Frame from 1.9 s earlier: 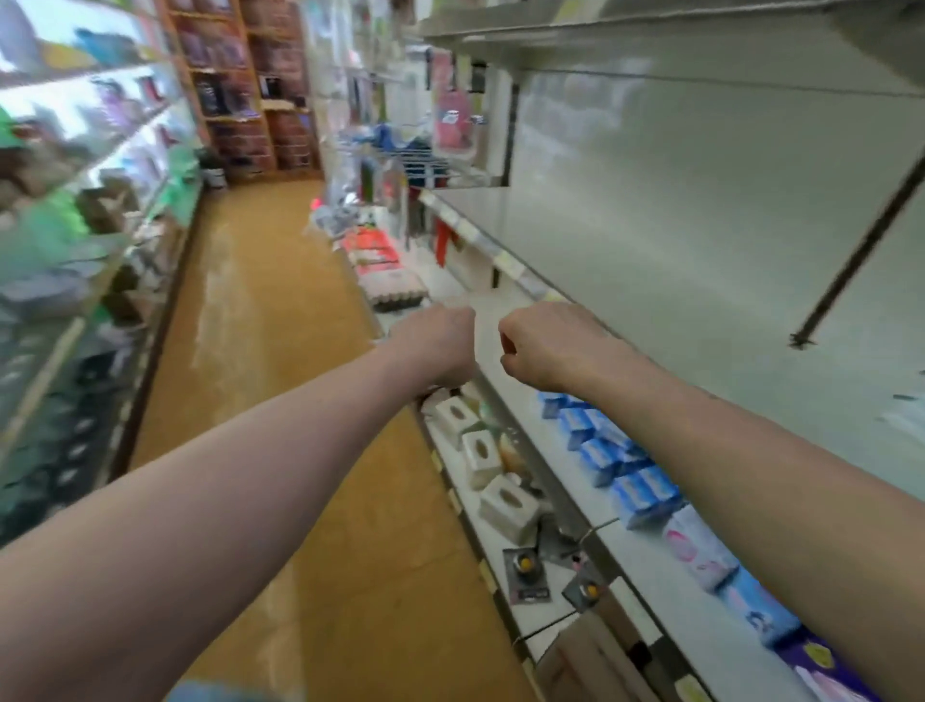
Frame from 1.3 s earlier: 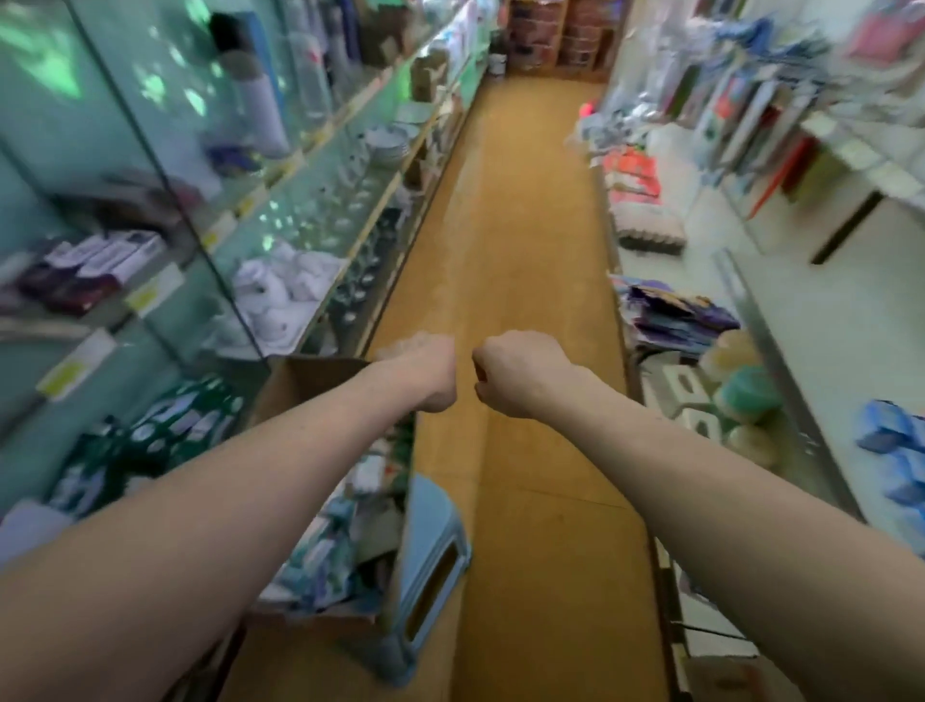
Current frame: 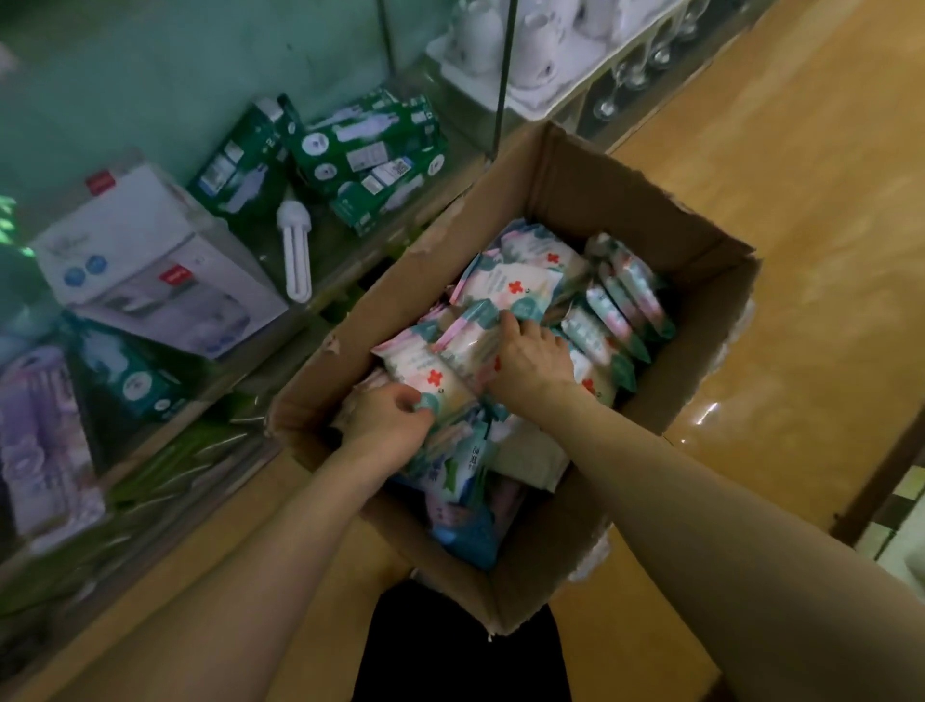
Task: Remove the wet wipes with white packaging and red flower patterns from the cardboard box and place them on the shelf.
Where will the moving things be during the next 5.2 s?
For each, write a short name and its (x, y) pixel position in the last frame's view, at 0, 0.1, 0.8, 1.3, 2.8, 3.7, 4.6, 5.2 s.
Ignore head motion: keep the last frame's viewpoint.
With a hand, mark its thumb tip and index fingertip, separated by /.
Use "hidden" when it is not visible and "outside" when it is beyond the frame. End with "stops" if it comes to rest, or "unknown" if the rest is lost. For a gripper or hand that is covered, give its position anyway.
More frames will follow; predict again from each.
white wet wipes pack with red flower: (431, 379) (429, 387) (398, 399) (391, 396) hidden hidden hidden hidden
white wet wipes pack with red flower: (473, 340) (471, 349) (473, 337) (432, 353) hidden hidden hidden hidden
left hand: (431, 406)/(422, 394) (429, 409)/(423, 399) (403, 408)/(402, 407) (389, 395)/(375, 383) unknown
right hand: (487, 367)/(508, 310) (495, 369)/(504, 333) (453, 344)/(451, 372) (426, 377)/(444, 355) unknown

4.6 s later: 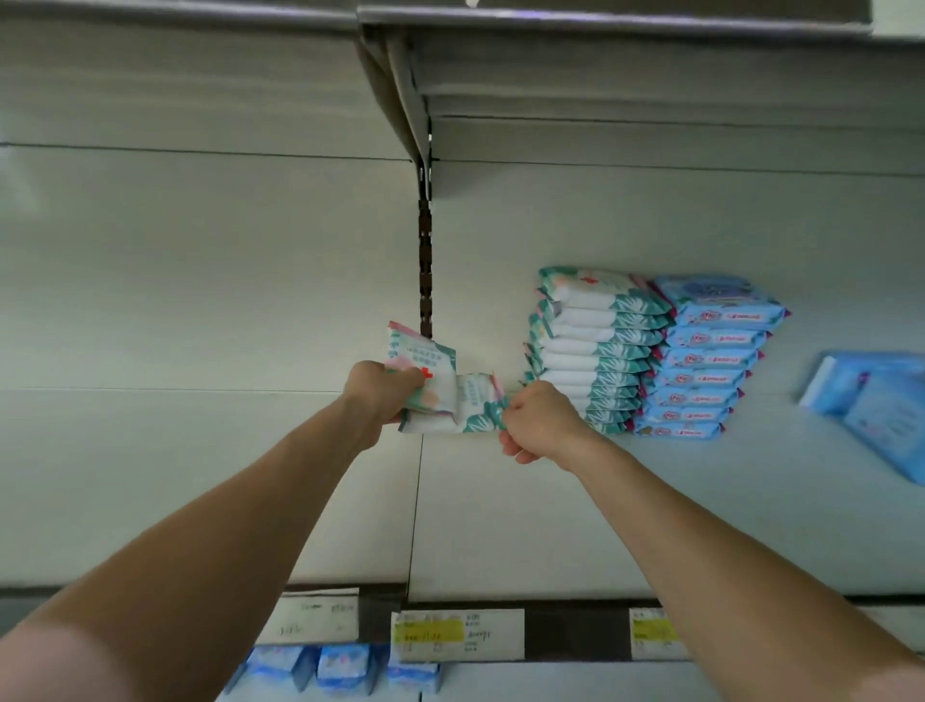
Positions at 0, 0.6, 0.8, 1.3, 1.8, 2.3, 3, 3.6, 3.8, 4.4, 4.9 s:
white wet wipes pack with red flower: (422, 369) (445, 374) (441, 381) (459, 396) (462, 402) (455, 400) (451, 404) (456, 404) (450, 405) (459, 418) (459, 418)
white wet wipes pack with red flower: (465, 405) (474, 415) (460, 435) stops
left hand: (424, 377)/(413, 378) (438, 379)/(432, 374) (431, 383)/(440, 381) (438, 388)/(418, 355) (440, 402)/(433, 389) (431, 412)/(430, 399) (428, 417)/(429, 392) (421, 433)/(435, 381) (415, 424)/(426, 375) (267, 463)/(274, 400) outside
right hand: (515, 419)/(504, 434) (508, 391)/(522, 402) (492, 357)/(481, 375) (510, 395)/(507, 402) (512, 416)/(504, 407) (510, 406)/(491, 371) (491, 421)/(485, 383) (497, 422)/(486, 392) (498, 417)/(484, 390) (333, 436)/(326, 425) outside

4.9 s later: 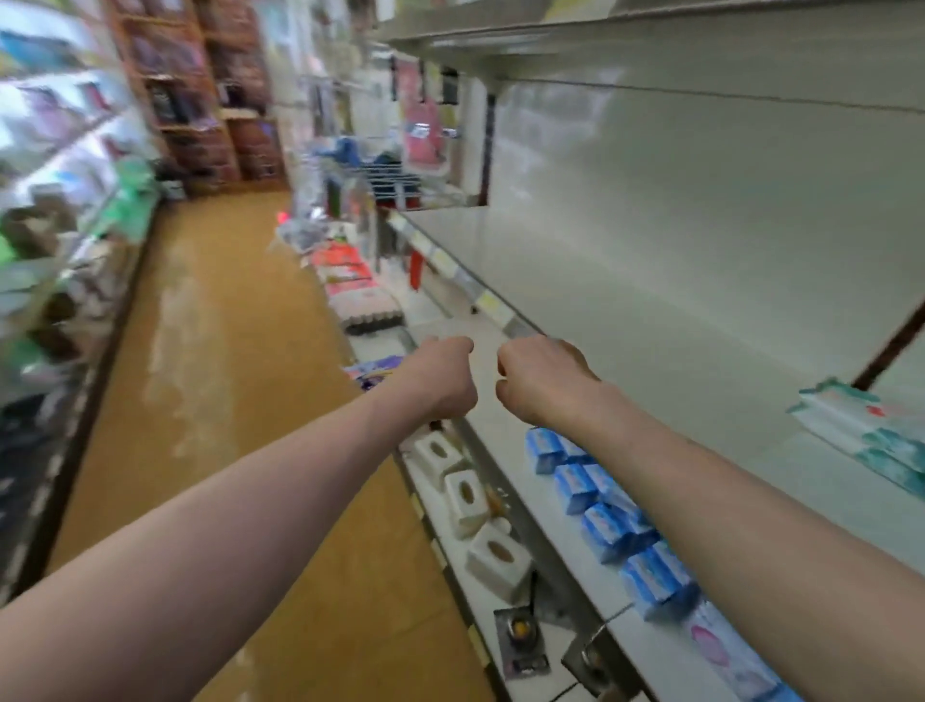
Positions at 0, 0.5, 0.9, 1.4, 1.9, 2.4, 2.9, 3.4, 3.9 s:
left hand: (453, 383)/(467, 344) outside/(26, 554) outside outside outside outside outside outside outside
right hand: (513, 374)/(520, 380) (80, 583)/(76, 593) outside outside outside outside outside outside outside

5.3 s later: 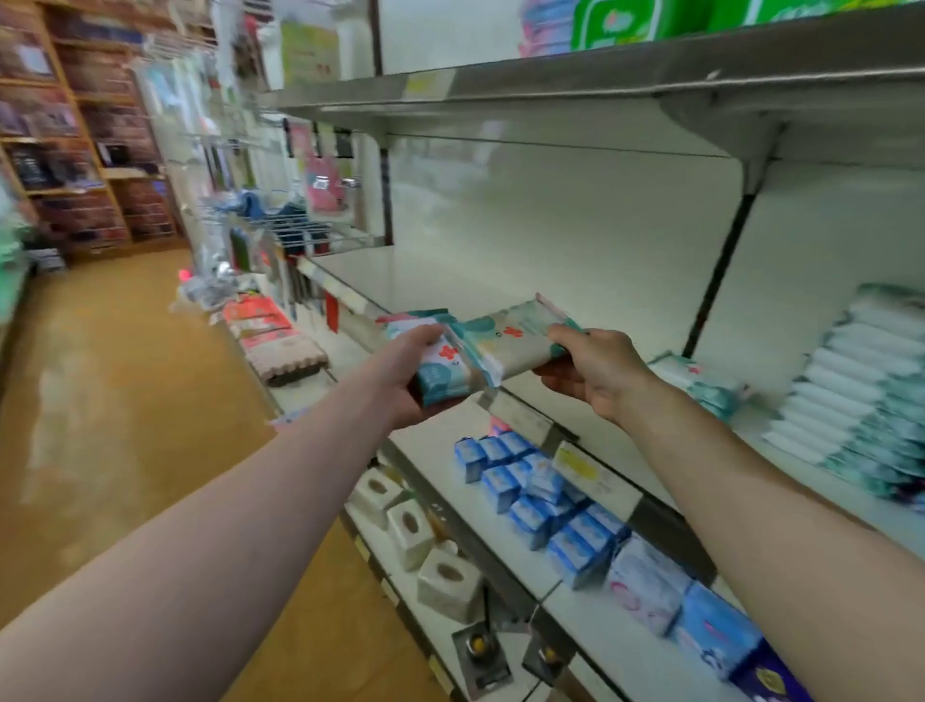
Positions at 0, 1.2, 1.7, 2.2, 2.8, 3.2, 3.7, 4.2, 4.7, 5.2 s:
white wet wipes pack with red flower: (438, 358) (630, 295) (663, 324) (655, 324) (695, 307) (692, 308) (707, 323) (706, 350) (707, 350) (713, 356)
white wet wipes pack with red flower: (517, 337) (694, 294) (703, 310) (689, 308) (654, 284) stops
left hand: (454, 335)/(459, 348) (649, 294)/(654, 298) (682, 334)/(676, 332) (672, 332)/(668, 332) (668, 312)/(680, 316) (650, 295)/(651, 309) (653, 311)/(661, 323) (658, 333)/(669, 345) (685, 344)/(690, 352) (693, 348)/(696, 357)
right hand: (547, 330)/(550, 339) (754, 353)/(752, 350) (751, 377)/(735, 389) (745, 365)/(754, 385) (739, 319)/(733, 322) (741, 325)/(724, 330) (769, 349)/(750, 364) (775, 354)/(774, 370) (738, 360)/(745, 371) (746, 364)/(759, 362)

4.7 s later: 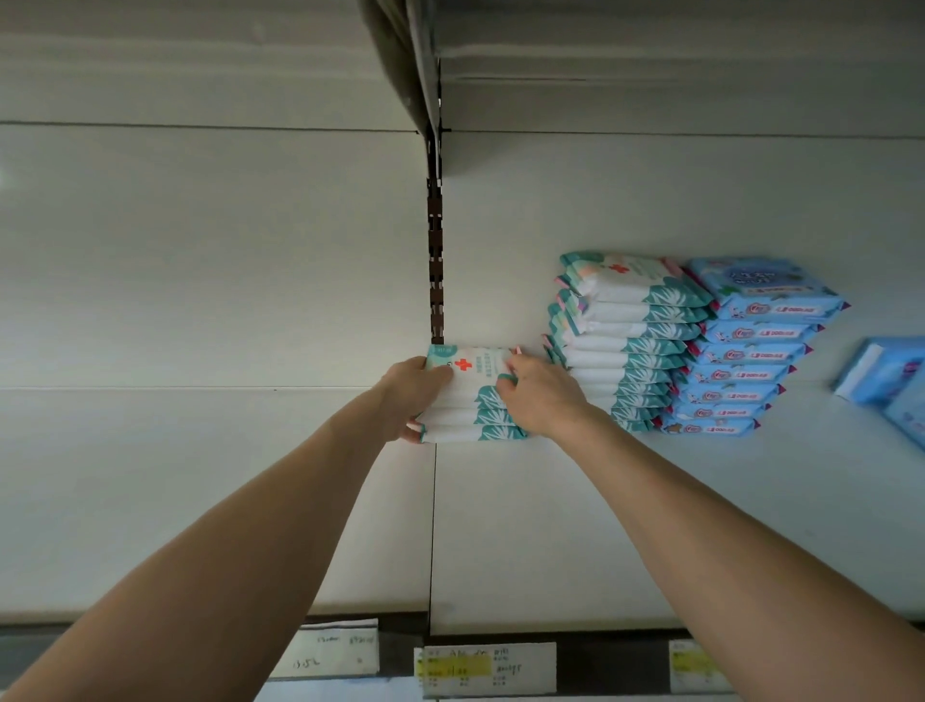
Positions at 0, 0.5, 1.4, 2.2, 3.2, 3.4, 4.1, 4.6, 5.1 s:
white wet wipes pack with red flower: (471, 372) (481, 375) (496, 375) (504, 375) (491, 371) (487, 370) (493, 368) (489, 368) (482, 365)
left hand: (445, 373)/(449, 375) (456, 374)/(457, 377) (466, 372)/(455, 355) (515, 384)/(487, 345) (476, 383)/(470, 371) (445, 387)/(457, 384) (466, 442)/(455, 387) (440, 392)/(445, 383) (429, 378)/(437, 367)
right hand: (505, 370)/(508, 373) (513, 372)/(512, 357) (523, 419)/(517, 418) (504, 448)/(499, 438) (542, 386)/(526, 367) (544, 391)/(517, 357) (555, 398)/(523, 355) (552, 393)/(521, 350) (510, 378)/(492, 362)

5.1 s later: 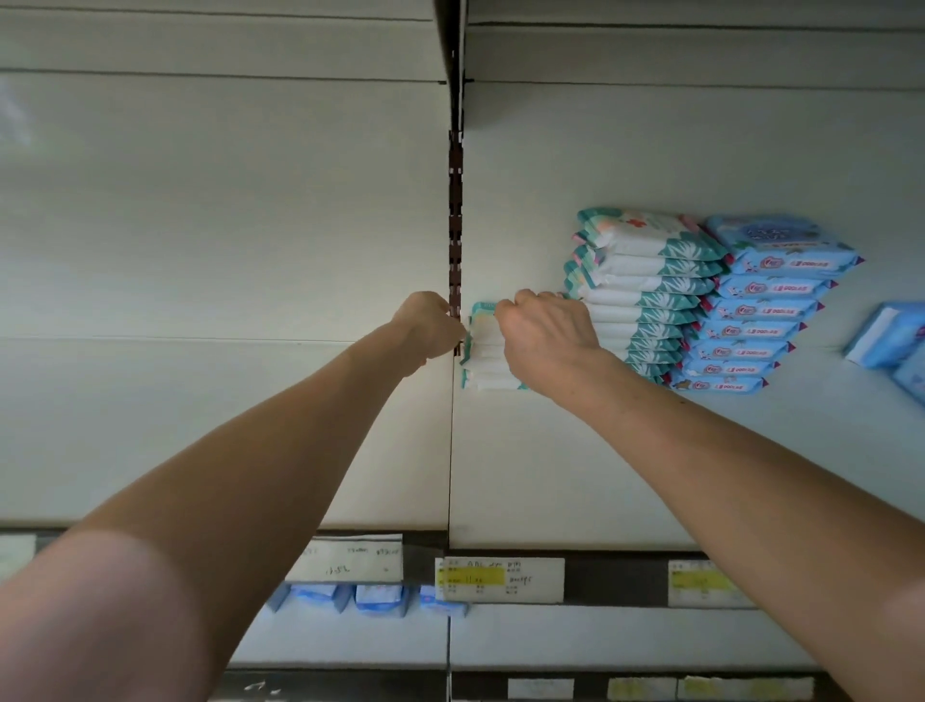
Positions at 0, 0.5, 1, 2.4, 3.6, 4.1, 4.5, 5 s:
left hand: (449, 329)/(456, 319) (283, 404)/(287, 393) unknown
right hand: (527, 327)/(510, 313) (379, 364)/(370, 378) outside unknown

